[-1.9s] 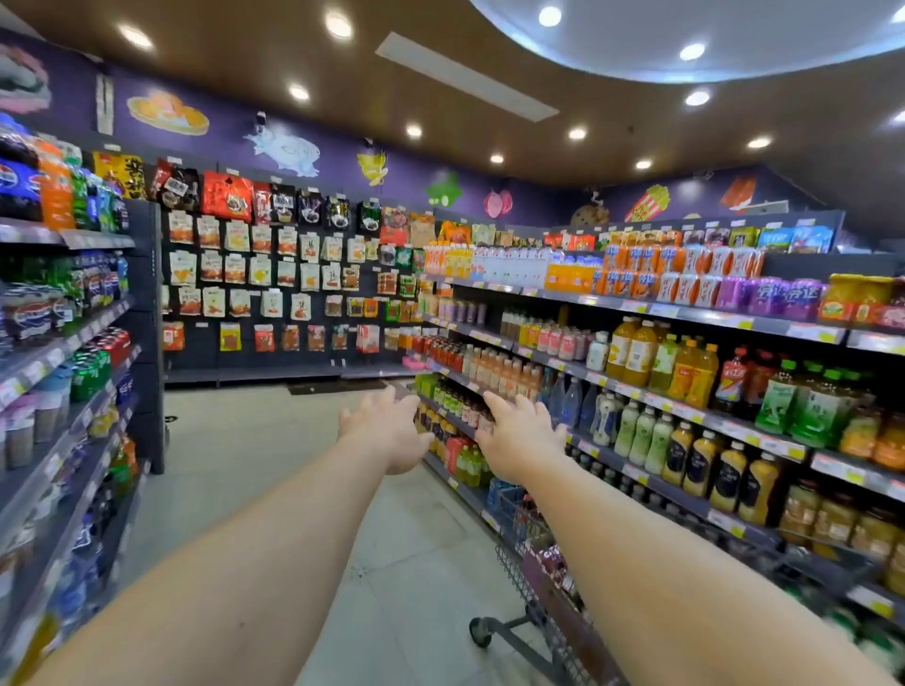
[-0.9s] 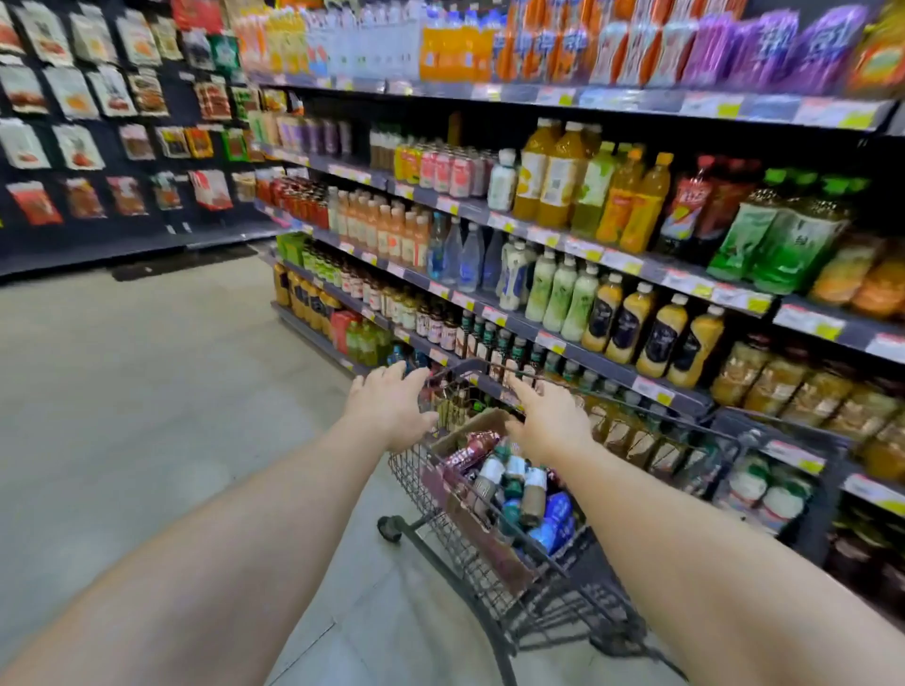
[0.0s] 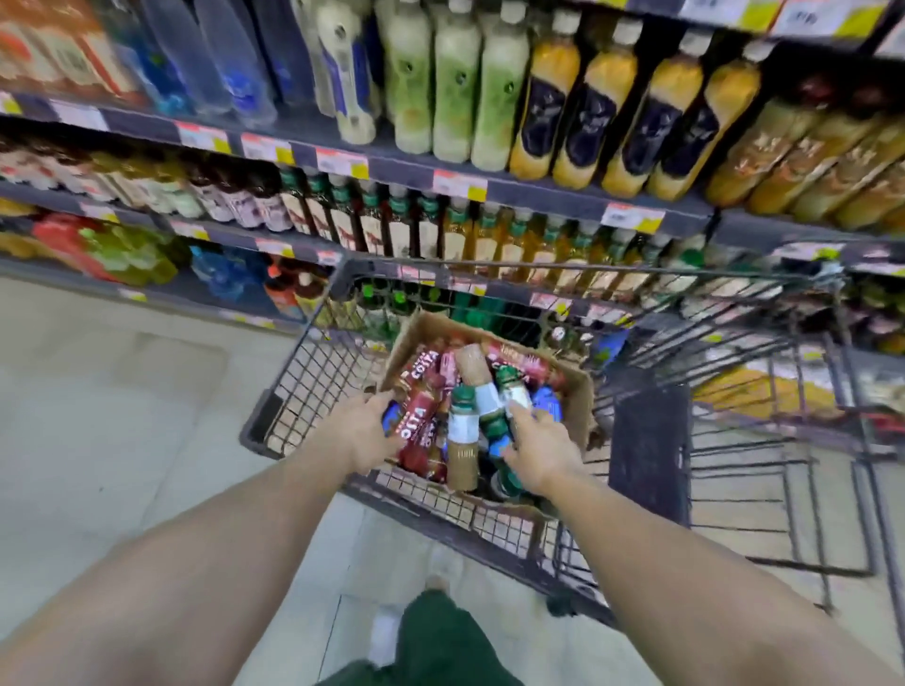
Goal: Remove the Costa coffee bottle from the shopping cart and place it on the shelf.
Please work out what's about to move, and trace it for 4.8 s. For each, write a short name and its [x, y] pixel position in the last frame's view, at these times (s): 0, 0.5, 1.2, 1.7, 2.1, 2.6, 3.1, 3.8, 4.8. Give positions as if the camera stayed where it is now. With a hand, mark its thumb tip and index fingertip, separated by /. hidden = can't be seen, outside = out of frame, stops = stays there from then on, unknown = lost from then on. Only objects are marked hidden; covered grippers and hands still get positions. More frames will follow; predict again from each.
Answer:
red Costa coffee bottle: [414, 421] [421, 406] [423, 393] [475, 389] [487, 396] [456, 374] [288, 347] outside outside
red Costa coffee bottle: hidden [428, 454] [428, 454] [428, 454] [435, 459] [402, 408] [222, 342] outside outside
left hand: [409, 440]/[391, 389] [418, 431]/[405, 402] [423, 414]/[417, 403] [420, 446]/[417, 418] [437, 470]/[425, 454] [386, 413]/[382, 392] [213, 293]/[215, 291] outside outside
right hand: [500, 444]/[510, 400] [471, 430]/[479, 395] [418, 386]/[443, 373] [459, 379]/[480, 374] [473, 388]/[491, 381] [437, 382]/[454, 369] [262, 350]/[263, 337] outside outside

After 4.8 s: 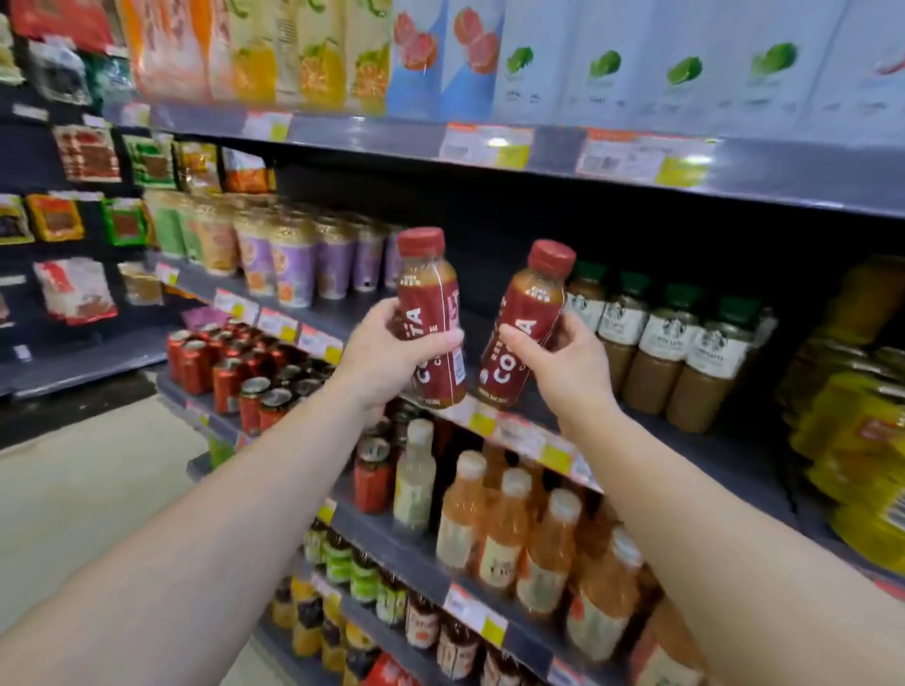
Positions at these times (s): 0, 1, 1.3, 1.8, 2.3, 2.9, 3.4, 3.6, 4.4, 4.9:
red Costa coffee bottle: [523, 325] [499, 301] [508, 297] [515, 296] [524, 298] [536, 297] [537, 298] [524, 287] hidden hidden
red Costa coffee bottle: [428, 318] [449, 285] [469, 281] [476, 281] [484, 281] [492, 281] [495, 282] [486, 273] hidden hidden
left hand: [461, 339]/[432, 311] [453, 318]/[450, 296] [477, 311]/[472, 294] [477, 322]/[478, 301] [488, 319]/[487, 303] [494, 316]/[488, 302] [492, 326]/[487, 311] [490, 320]/[482, 300] outside unknown
right hand: [501, 330]/[524, 307] [473, 323]/[504, 318] [488, 320]/[511, 314] [494, 318]/[524, 317] [502, 319]/[530, 317] [517, 322]/[540, 324] [514, 323]/[537, 326] [497, 323]/[520, 317] unknown

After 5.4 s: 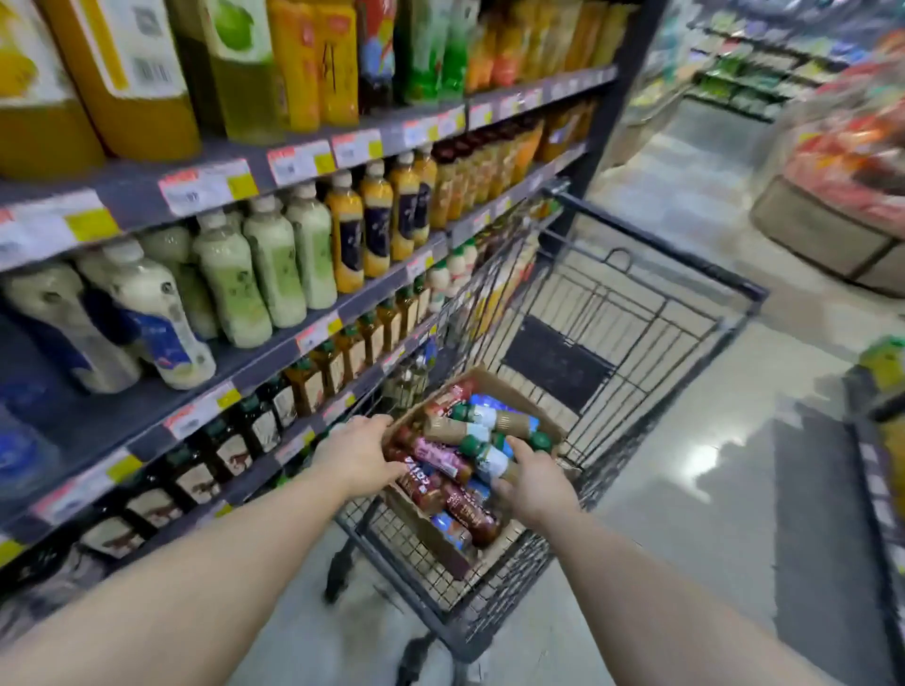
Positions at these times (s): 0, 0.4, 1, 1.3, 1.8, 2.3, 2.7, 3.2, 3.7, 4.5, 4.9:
red Costa coffee bottle: [414, 481] [414, 481] [410, 468] [406, 467] [399, 485] [396, 486] [393, 477] [395, 482] outside hidden hidden
red and pink Costa coffee bottle: [438, 457] [438, 457] [438, 457] [438, 457] [438, 457] [430, 452] [428, 456] [429, 458] outside hidden hidden
left hand: [413, 462]/[390, 416] [426, 480]/[394, 461] [412, 479]/[390, 486] [432, 461]/[416, 486] [420, 489]/[406, 496] [416, 490]/[401, 496] [414, 488]/[401, 484] [421, 495]/[410, 483] outside unknown
right hand: [490, 479]/[508, 433] [464, 480]/[465, 459] [418, 491]/[431, 490] [426, 499]/[427, 481] [438, 463]/[457, 467] [432, 463]/[460, 455] [430, 459]/[448, 458] [439, 515]/[447, 485] outside unknown

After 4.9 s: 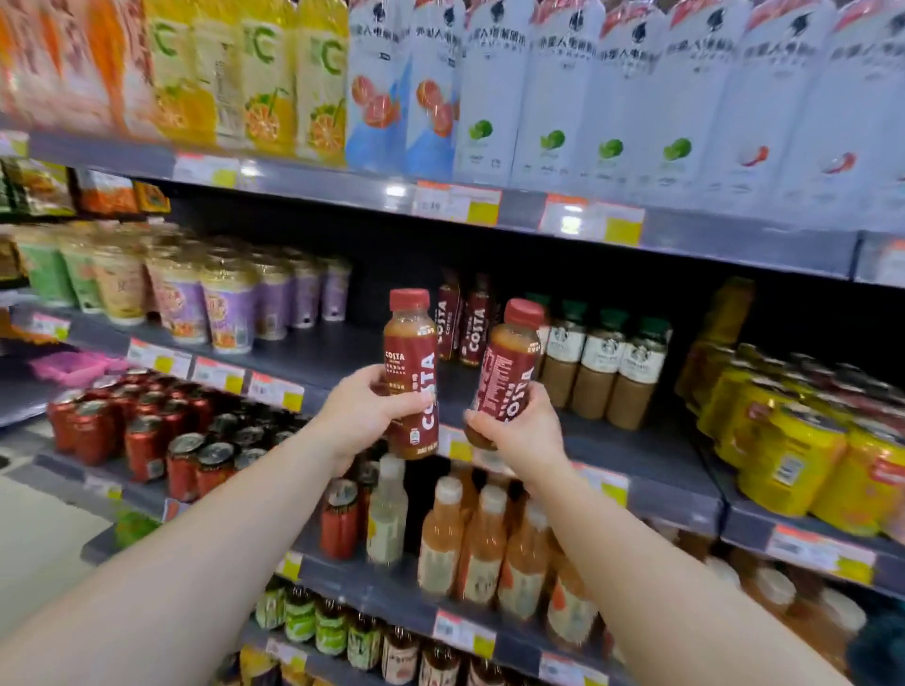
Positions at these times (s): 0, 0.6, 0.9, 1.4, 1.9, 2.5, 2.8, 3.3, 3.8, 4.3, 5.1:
red Costa coffee bottle: [412, 375] [397, 322] [425, 329] [438, 325] stops
red and pink Costa coffee bottle: [505, 375] [453, 336] [460, 329] [458, 324] [456, 321] [472, 332] stops
left hand: [433, 399]/[417, 377] [412, 335]/[400, 319] [432, 341]/[429, 322] [440, 365]/[430, 338] [440, 365]/[435, 341] [625, 474]/[609, 416] outside unknown
right hand: [464, 413]/[505, 385] [427, 373]/[465, 348] [441, 370]/[473, 354] [448, 370]/[478, 352] [451, 365]/[480, 350] [635, 475]/[685, 448] outside unknown

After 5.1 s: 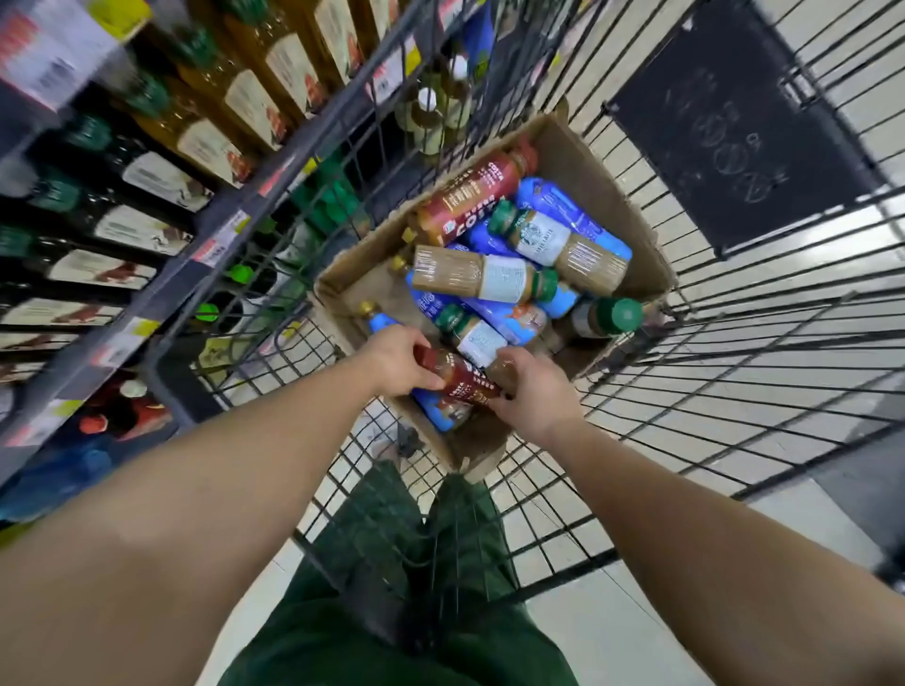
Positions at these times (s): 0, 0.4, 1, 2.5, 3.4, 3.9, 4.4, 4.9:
red Costa coffee bottle: [460, 375] [454, 350] [551, 292] outside hidden hidden hidden hidden
red Costa coffee bottle: [472, 195] [472, 195] [485, 189] outside hidden hidden hidden hidden
left hand: [441, 387]/[428, 355] [437, 357]/[439, 313] [472, 244]/[439, 189] outside unknown
right hand: [492, 399]/[501, 350] [452, 407]/[467, 345] [525, 335]/[560, 300] outside unknown

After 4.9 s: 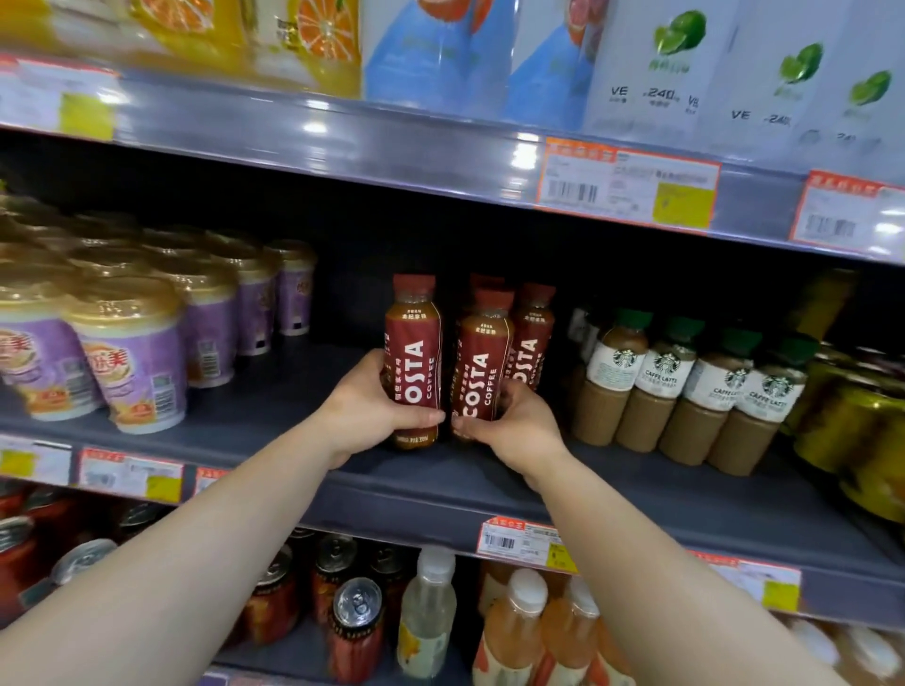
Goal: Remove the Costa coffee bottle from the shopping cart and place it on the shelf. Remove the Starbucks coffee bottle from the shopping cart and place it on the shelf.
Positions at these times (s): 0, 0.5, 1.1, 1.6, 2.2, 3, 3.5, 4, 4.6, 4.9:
red Costa coffee bottle: [481, 365] [494, 401] [531, 379] [529, 377] [618, 415] hidden hidden hidden hidden hidden
red Costa coffee bottle: [413, 362] [472, 344] [478, 364] [476, 368] [564, 411] hidden hidden hidden hidden hidden
left hand: [444, 419]/[414, 358] [499, 487]/[475, 403] [492, 433]/[460, 388] [489, 439]/[462, 395] outside/[891, 536] outside outside outside outside outside
right hand: [450, 425]/[476, 386] [472, 443]/[480, 404] [512, 434]/[531, 397] [512, 433]/[528, 397] outside outside outside outside outside outside

